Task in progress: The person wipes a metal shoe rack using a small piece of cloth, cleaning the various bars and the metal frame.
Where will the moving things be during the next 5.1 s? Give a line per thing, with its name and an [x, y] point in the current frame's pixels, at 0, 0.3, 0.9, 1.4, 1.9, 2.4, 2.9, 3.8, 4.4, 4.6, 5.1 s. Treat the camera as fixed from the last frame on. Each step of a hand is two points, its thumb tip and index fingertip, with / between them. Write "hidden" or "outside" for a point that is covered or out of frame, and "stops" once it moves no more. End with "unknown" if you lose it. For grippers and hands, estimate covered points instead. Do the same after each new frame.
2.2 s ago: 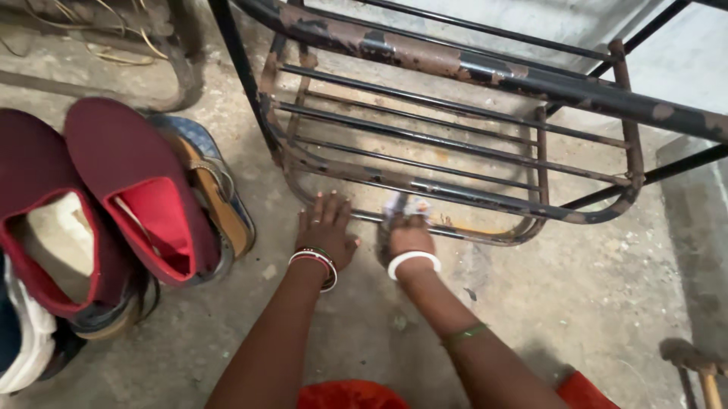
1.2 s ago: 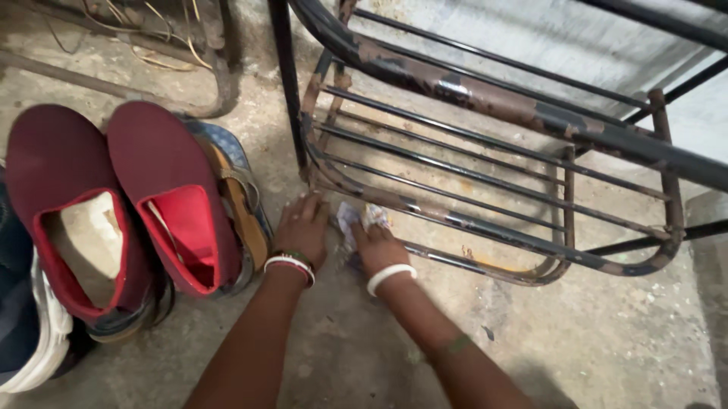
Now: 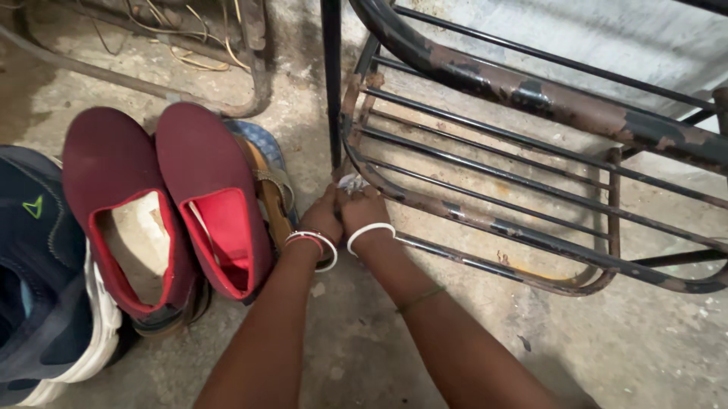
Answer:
small patterned cloth: [353, 184] [366, 213] [346, 192] [365, 205] [396, 232] [390, 230] [419, 206] [455, 238] [478, 255] [485, 241] [494, 260]
left hand: [339, 217]/[332, 184] [333, 223]/[337, 187] [355, 226]/[343, 198] [366, 250]/[349, 198] [363, 269]/[358, 213] [359, 230]/[358, 200] [393, 247]/[395, 211] [433, 261]/[429, 222] [455, 266]/[452, 233] [478, 281]/[468, 236] [481, 284]/[473, 243]
right hand: [347, 209]/[342, 195] [378, 245]/[365, 226] [346, 201]/[347, 180] [373, 216]/[367, 187] [410, 244]/[404, 216] [390, 240]/[400, 213] [401, 230]/[404, 219] [462, 249]/[467, 239] [486, 254]/[492, 234] [473, 259]/[484, 240] [493, 270]/[503, 257]

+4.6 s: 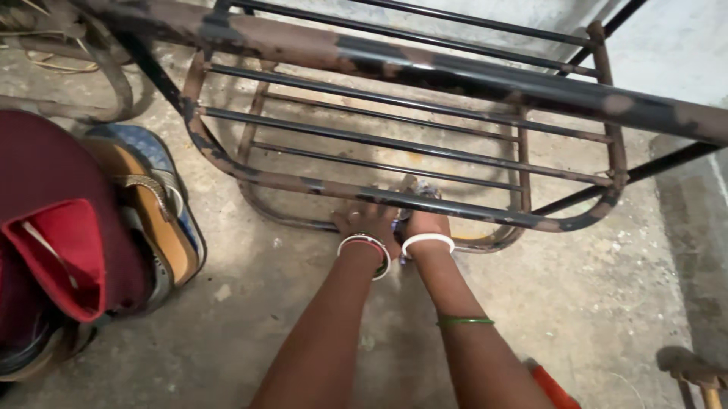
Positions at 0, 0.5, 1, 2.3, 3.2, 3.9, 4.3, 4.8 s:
small patterned cloth: [414, 202] [427, 220] [455, 234] [463, 250] [472, 251] [469, 249] [462, 249] [489, 245]
left hand: [407, 246]/[393, 201] [411, 248]/[401, 206] [432, 253]/[418, 212] [420, 265]/[422, 231] [408, 289]/[413, 233] [416, 286]/[408, 233] [420, 283]/[419, 235] [466, 291]/[461, 241]
right hand: [404, 223]/[414, 201] [427, 230]/[436, 215] [465, 237]/[470, 221] [474, 261]/[480, 243] [469, 266]/[466, 245] [447, 264]/[462, 240] [460, 268]/[459, 242] [477, 265]/[477, 245]

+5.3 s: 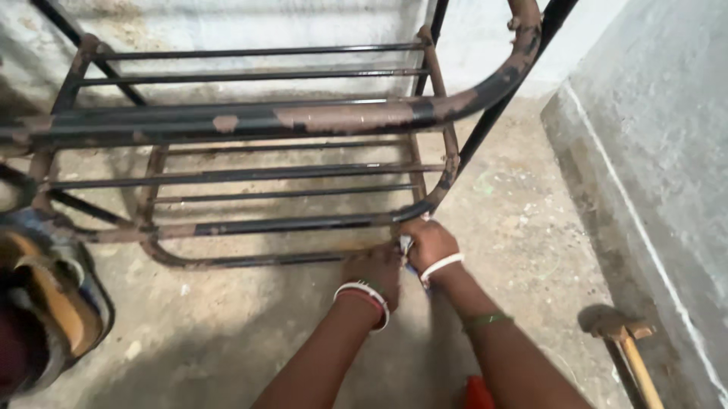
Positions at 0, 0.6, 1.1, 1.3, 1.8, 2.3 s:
small patterned cloth: [407, 247] [408, 276] [402, 231] [456, 171] [435, 180] [434, 179]
left hand: [393, 278]/[397, 249] [433, 197]/[422, 137] [437, 195]/[416, 163] [435, 171]/[422, 161] [426, 168]/[413, 166] [426, 167]/[414, 166]
right hand: [409, 240]/[398, 228] [374, 214]/[372, 193] [410, 222]/[414, 205] [434, 170]/[461, 152] [416, 173]/[433, 163] [412, 172]/[428, 170]

